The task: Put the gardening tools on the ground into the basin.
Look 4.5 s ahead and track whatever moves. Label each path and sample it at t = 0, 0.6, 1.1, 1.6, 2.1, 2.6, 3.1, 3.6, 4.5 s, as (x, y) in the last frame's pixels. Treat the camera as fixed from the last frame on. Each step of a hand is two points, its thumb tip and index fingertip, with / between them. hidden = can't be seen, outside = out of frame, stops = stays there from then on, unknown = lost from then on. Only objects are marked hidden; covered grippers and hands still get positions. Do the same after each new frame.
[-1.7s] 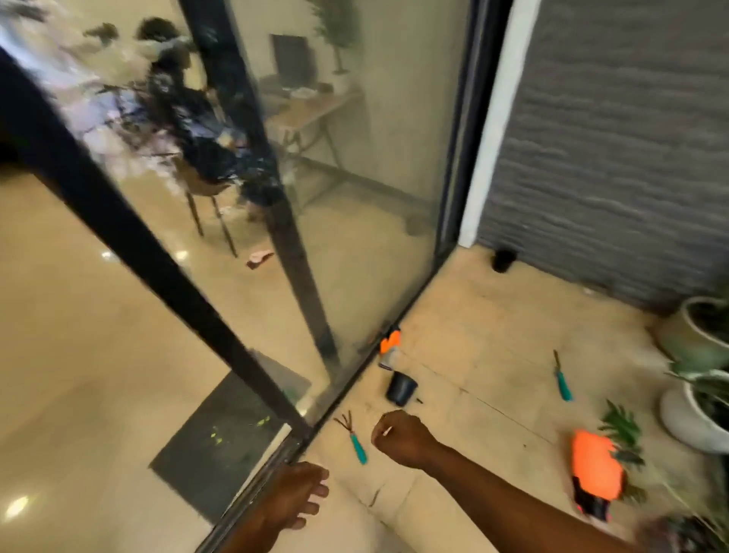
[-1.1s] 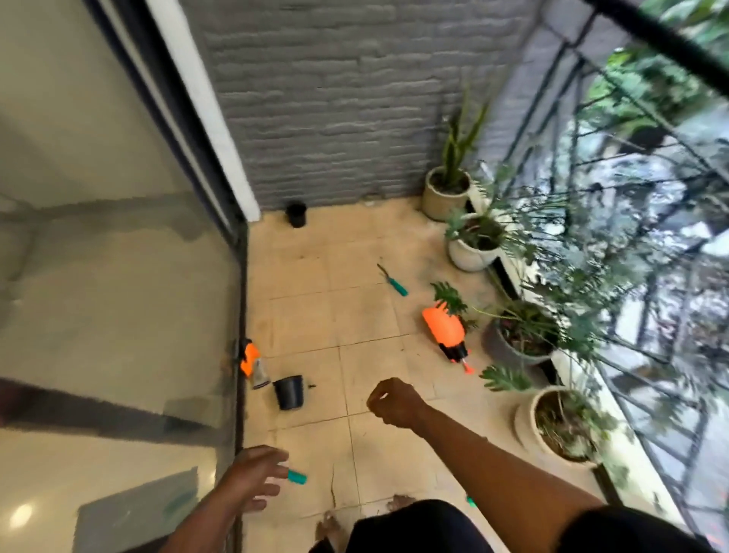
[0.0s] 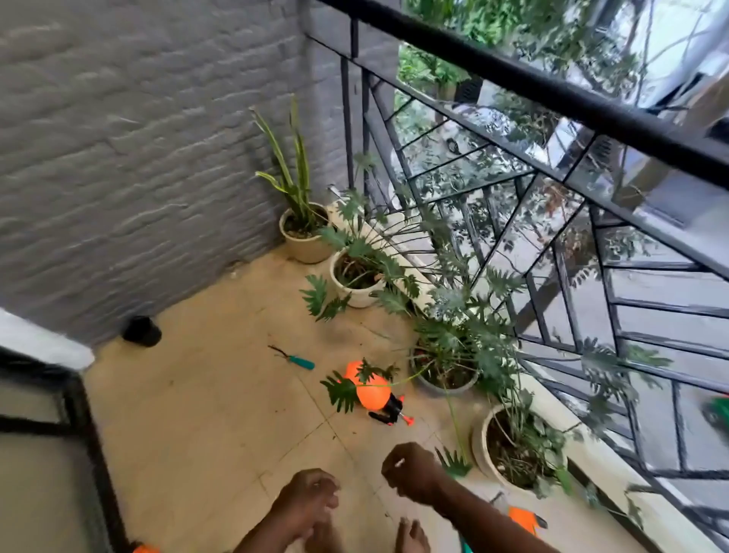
orange pump sprayer: (374, 391) (374, 391) (374, 391) (367, 403) (382, 448) (447, 542) outside outside outside
left hand: (334, 489)/(338, 498) (365, 437)/(365, 446) (355, 439)/(359, 441) (344, 456)/(338, 441) (385, 475)/(370, 481) (440, 550)/outside outside outside outside
right hand: (390, 473)/(385, 476) (377, 437)/(376, 437) (387, 419)/(387, 421) (376, 424)/(374, 428) (373, 475)/(374, 481) outside outside outside outside

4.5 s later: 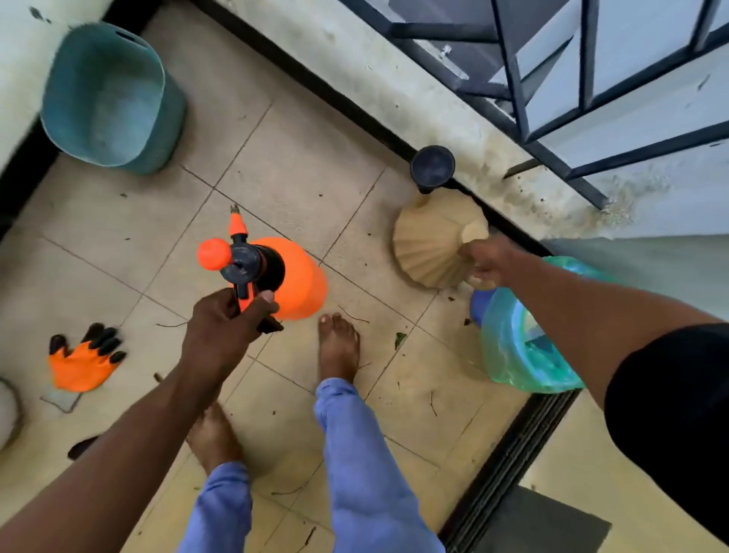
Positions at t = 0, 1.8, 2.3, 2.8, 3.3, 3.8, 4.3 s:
orange pump sprayer: (271, 276) outside outside outside outside stops
tan watering can: (440, 237) (68, 268) (28, 248) (31, 243) stops
left hand: (272, 292)/(276, 307) outside unknown
right hand: (456, 254)/(468, 251) (16, 291)/(41, 273) outside (5, 266)/(13, 251) outside (77, 413)/(88, 401) (71, 517)/(86, 503)

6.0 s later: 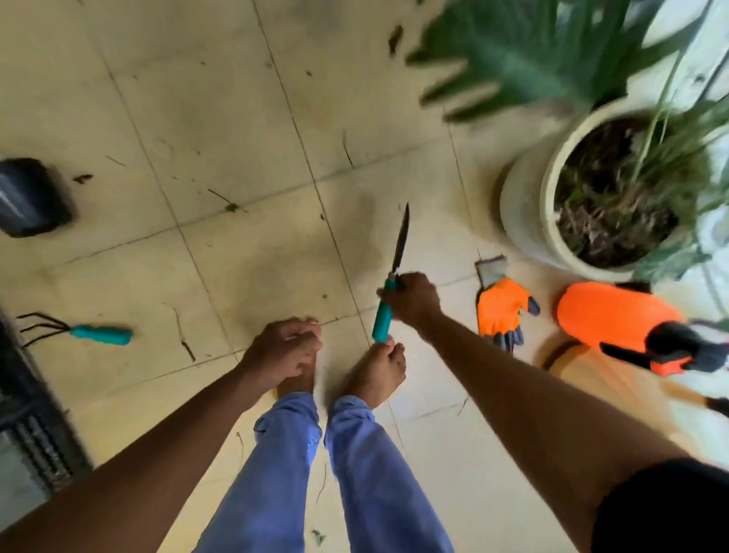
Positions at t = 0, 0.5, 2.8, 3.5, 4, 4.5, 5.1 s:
teal-handled trowel: (394, 274) (71, 314) outside hidden hidden hidden hidden
teal-handled three-prong hand rake: (77, 332) (77, 332) outside hidden hidden hidden hidden
left hand: (327, 343)/(326, 336) (41, 272)/(72, 282) outside unknown
right hand: (375, 289)/(389, 295) (78, 372)/(105, 349) outside unknown

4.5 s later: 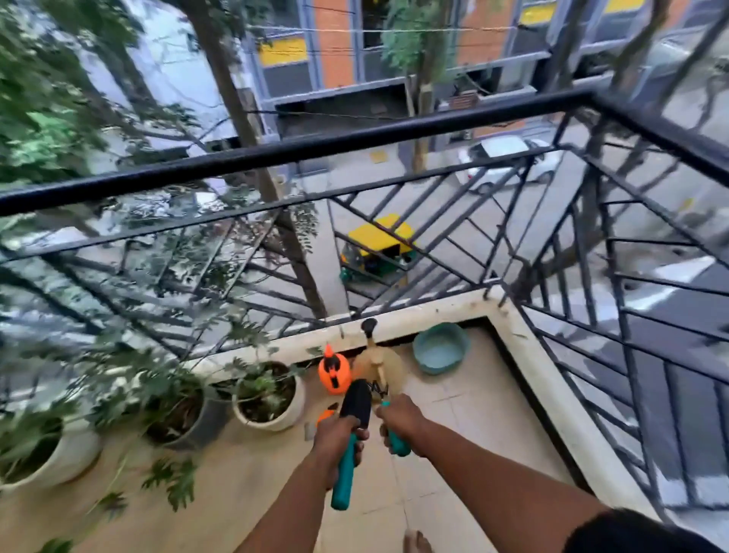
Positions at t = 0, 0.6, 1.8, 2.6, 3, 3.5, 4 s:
teal-handled trowel: (350, 439) (429, 336) (435, 353) (436, 346) (436, 346) hidden hidden
teal-handled three-prong hand rake: (386, 408) (462, 328) (440, 342) (444, 344) (444, 344) hidden hidden
left hand: (357, 429)/(362, 430) (434, 333)/(437, 335) (434, 351)/(434, 351) (438, 363)/(439, 362) (419, 369)/(424, 368) (263, 483)/(271, 483) outside
right hand: (380, 415)/(383, 420) (455, 338)/(455, 338) (439, 347)/(441, 347) (448, 350)/(446, 350) (425, 358)/(425, 362) (288, 431)/(291, 431) outside

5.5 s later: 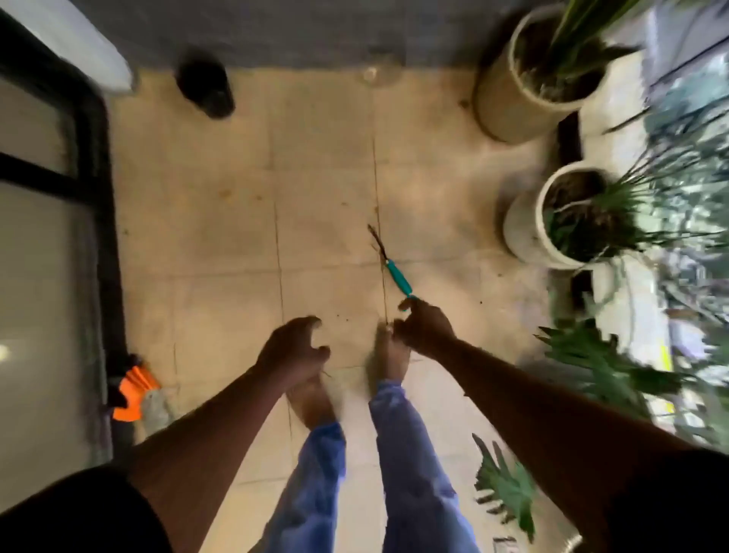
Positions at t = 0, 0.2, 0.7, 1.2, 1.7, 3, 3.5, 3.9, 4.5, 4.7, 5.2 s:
teal-handled weeder: (390, 263) (390, 263) (387, 262) (375, 274) (481, 393) outside outside outside outside outside outside
left hand: (329, 350)/(319, 321) (334, 328)/(320, 290) (331, 317)/(327, 272) (369, 249)/(367, 262) (550, 441)/(527, 418) outside outside outside outside outside outside
right hand: (395, 324)/(397, 313) (395, 293)/(400, 278) (391, 276)/(392, 259) (375, 277)/(383, 269) (518, 466)/(510, 440) unknown

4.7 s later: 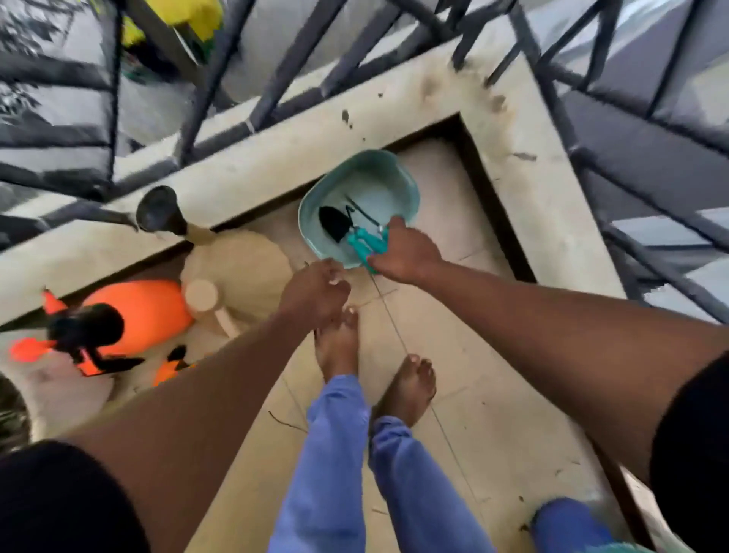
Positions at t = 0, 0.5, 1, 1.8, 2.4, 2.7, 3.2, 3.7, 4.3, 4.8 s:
teal-handled three-prong hand rake: (363, 234) (363, 234) (363, 234) (336, 209) (335, 217) (335, 216) (350, 215) (350, 215) hidden hidden
teal-handled weeder: (382, 230) (354, 224) (369, 243) (353, 211) (352, 211) (350, 213) (359, 215) (359, 215) hidden hidden
left hand: (344, 281)/(339, 266) (337, 274)/(332, 256) (336, 272)/(332, 257) (329, 275)/(325, 258) (327, 278)/(325, 263) (330, 270)/(329, 250) (331, 329)/(311, 319) outside unknown
right hand: (367, 259)/(392, 230) (347, 254)/(363, 220) (354, 251)/(369, 226) (364, 217)/(346, 196) (361, 226)/(343, 201) (372, 229)/(344, 192) (363, 311)/(366, 276) unknown

